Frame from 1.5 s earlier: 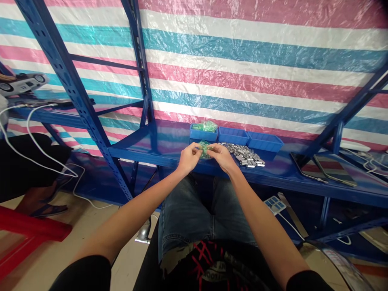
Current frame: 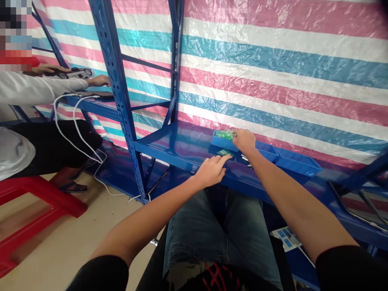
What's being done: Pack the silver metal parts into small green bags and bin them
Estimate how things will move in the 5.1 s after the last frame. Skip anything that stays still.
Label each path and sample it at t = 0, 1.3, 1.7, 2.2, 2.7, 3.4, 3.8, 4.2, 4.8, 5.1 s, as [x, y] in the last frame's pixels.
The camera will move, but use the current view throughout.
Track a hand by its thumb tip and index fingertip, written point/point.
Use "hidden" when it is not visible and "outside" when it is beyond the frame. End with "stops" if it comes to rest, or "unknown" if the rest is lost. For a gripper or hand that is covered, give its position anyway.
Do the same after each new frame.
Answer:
small green plastic bag: [224, 154] [228, 152] [227, 161] [248, 172] [257, 181] [259, 184] [258, 182] [255, 184] [267, 186] [264, 189]
left hand: [225, 169]/[231, 157] [225, 164]/[228, 158] [220, 161]/[224, 151] [244, 171]/[241, 171] [251, 178]/[242, 180] [254, 181]/[246, 181] [249, 168]/[247, 185] [253, 178]/[247, 178] [250, 186]/[255, 185] [257, 175]/[254, 188]
right hand: [236, 137]/[232, 134] [235, 146]/[232, 141] [226, 174]/[226, 165] [252, 171]/[247, 169] [259, 185]/[256, 187] [256, 188]/[251, 188] [264, 189]/[259, 188] [266, 180]/[256, 179] [268, 187]/[269, 177] [270, 196]/[264, 196]

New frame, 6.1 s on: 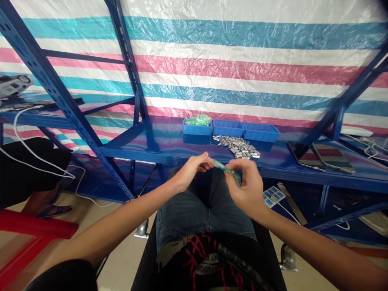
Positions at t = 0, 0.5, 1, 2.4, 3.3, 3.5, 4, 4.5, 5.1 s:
small green plastic bag: [226, 169] [209, 163] [202, 159] [194, 119] [190, 123] [188, 122] hidden hidden hidden
left hand: [210, 157]/[216, 169] [208, 155]/[200, 163] [199, 152]/[197, 152] [186, 156]/[187, 148] [188, 160]/[190, 152] [189, 162]/[191, 152] [192, 164]/[195, 155] [196, 164]/[198, 154] [196, 168]/[200, 155]

